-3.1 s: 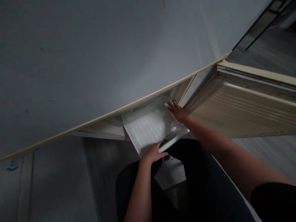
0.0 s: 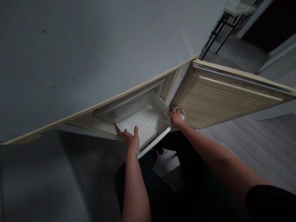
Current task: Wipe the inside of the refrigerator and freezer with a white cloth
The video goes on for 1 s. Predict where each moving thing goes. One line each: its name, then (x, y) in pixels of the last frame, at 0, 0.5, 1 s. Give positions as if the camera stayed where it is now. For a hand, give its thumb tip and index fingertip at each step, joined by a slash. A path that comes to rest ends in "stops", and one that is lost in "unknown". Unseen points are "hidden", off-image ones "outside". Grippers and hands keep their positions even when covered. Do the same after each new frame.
white cloth: (180, 113) (160, 99) hidden
right hand: (172, 117)/(169, 111) (159, 107)/(155, 103) unknown

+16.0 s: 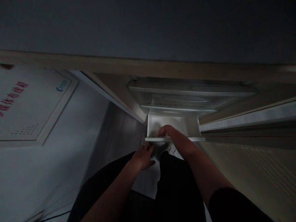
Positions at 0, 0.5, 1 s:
white cloth: hidden (146, 129) (162, 136)
left hand: (153, 163)/(153, 146) (172, 171)/(170, 157) unknown

